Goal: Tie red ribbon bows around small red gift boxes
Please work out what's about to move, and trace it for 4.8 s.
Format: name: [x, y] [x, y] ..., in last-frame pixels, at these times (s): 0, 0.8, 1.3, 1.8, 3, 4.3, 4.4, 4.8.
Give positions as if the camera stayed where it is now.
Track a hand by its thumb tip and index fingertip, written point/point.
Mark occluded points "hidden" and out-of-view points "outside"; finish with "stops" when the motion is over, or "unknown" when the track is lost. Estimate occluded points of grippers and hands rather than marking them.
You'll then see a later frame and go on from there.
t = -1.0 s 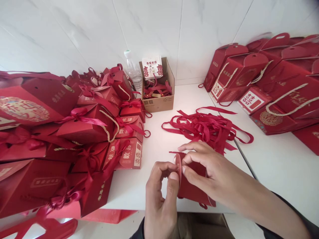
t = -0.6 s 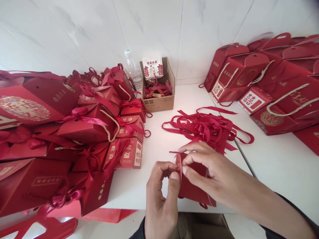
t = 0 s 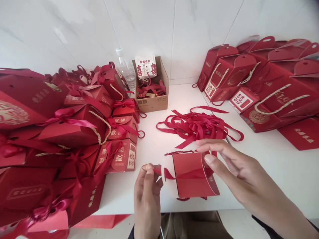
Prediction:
small red gift box: [194, 175] [194, 175] [194, 175] [195, 175] [211, 182] [207, 178] stops
red satin ribbon: [189, 175] [181, 176] [186, 176] [187, 175] [196, 151] [200, 168] [200, 168] [198, 164]
left hand: [152, 166]/[153, 169] [130, 185]/[132, 191] [104, 200]/[105, 213] unknown
right hand: [206, 157]/[197, 151] [217, 168]/[223, 172] [233, 158]/[235, 161] [214, 169]/[223, 188] [203, 168]/[197, 163] [202, 154]/[199, 159] [203, 154]/[197, 155] [206, 152]/[208, 161]

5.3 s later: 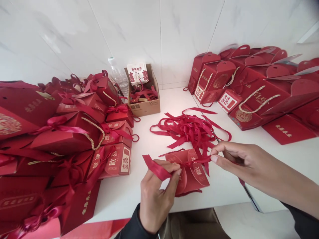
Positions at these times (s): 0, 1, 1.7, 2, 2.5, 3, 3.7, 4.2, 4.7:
red satin ribbon: [182, 166] [185, 170] [184, 165] [185, 162] [183, 169] [178, 153] [182, 165] [178, 159] [181, 157]
left hand: [176, 170]/[180, 168] [154, 171]/[165, 177] [178, 155]/[179, 159] [163, 148]/[171, 155] [158, 146]/[166, 140] [168, 148]/[175, 140] [163, 158]/[168, 156] [177, 158]/[178, 153] [180, 154]/[188, 159]
right hand: [210, 155]/[212, 163] [206, 162]/[205, 165] [207, 163]/[201, 163] [205, 161]/[198, 160] [198, 165]/[193, 165] [178, 161]/[176, 169] [203, 157]/[197, 158] [184, 159]/[176, 156] [193, 151]/[187, 152]

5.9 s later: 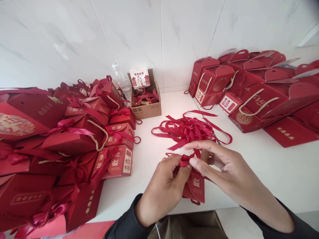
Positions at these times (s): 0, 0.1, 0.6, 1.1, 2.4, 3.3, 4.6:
red satin ribbon: [186, 161] [186, 161] [187, 160] [188, 164] [190, 169] [187, 171] [187, 171]
left hand: [191, 163]/[189, 178] [191, 163]/[186, 180] [186, 156]/[192, 168] [189, 165]/[190, 162] [179, 173]/[184, 165] [175, 173]/[178, 178] [172, 165]/[175, 167]
right hand: [189, 157]/[184, 149] [189, 158]/[183, 151] [194, 160]/[191, 155] [195, 165]/[187, 155] [189, 161]/[192, 169] [197, 160]/[200, 168] [203, 162]/[203, 167]

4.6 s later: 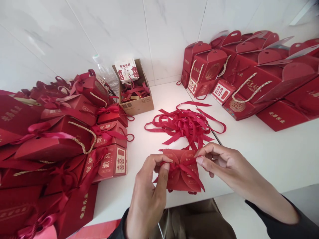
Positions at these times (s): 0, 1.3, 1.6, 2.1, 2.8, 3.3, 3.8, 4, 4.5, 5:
left hand: [165, 162]/[169, 163] [164, 165]/[165, 169] [153, 162]/[155, 158] [164, 166]/[164, 171] [169, 181]/[165, 181] [161, 183]/[157, 195] [151, 187]/[152, 181] [176, 179]/[173, 170] [169, 176]/[172, 180] [178, 179]/[179, 169]
right hand: [196, 155]/[197, 160] [197, 157]/[198, 164] [203, 156]/[198, 145] [196, 158]/[196, 161] [201, 168]/[201, 170] [210, 161]/[211, 167] [212, 160]/[209, 156] [195, 159]/[190, 151] [195, 153]/[195, 158] [195, 169]/[192, 166]

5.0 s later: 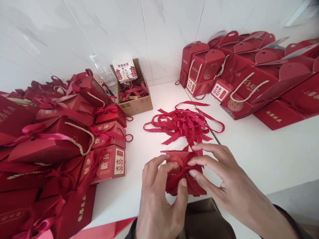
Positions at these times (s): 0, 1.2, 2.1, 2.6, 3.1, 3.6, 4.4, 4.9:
small red gift box: [185, 174] [185, 174] [186, 174] [186, 175] [185, 176] [188, 177] [190, 176] [194, 175]
red satin ribbon: [183, 171] [183, 173] [184, 172] [185, 174] [182, 172] [188, 173] [191, 173] [195, 172]
left hand: [178, 179]/[179, 169] [174, 178]/[179, 174] [173, 176]/[174, 180] [177, 178]/[176, 181] [172, 178]/[168, 179] [171, 177]/[170, 180] [172, 175]/[174, 180] [181, 178]/[182, 184]
right hand: [195, 168]/[192, 166] [192, 168]/[190, 173] [195, 159]/[196, 162] [197, 171]/[200, 176] [200, 167]/[196, 160] [201, 172]/[200, 174] [206, 170]/[205, 171] [209, 167]/[208, 165]

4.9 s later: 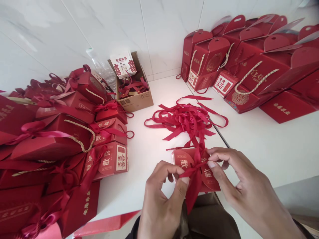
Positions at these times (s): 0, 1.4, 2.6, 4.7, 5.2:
small red gift box: [196, 171] [190, 165] [192, 164] [102, 107] [99, 108]
red satin ribbon: [197, 167] [187, 163] [192, 164] [96, 95] [94, 97]
left hand: [183, 174]/[184, 179] [173, 168]/[177, 164] [182, 172]/[181, 164] unknown
right hand: [212, 163]/[210, 160] [200, 166]/[194, 158] [192, 148]/[191, 154] [97, 114]/[98, 83] [147, 127]/[144, 122]

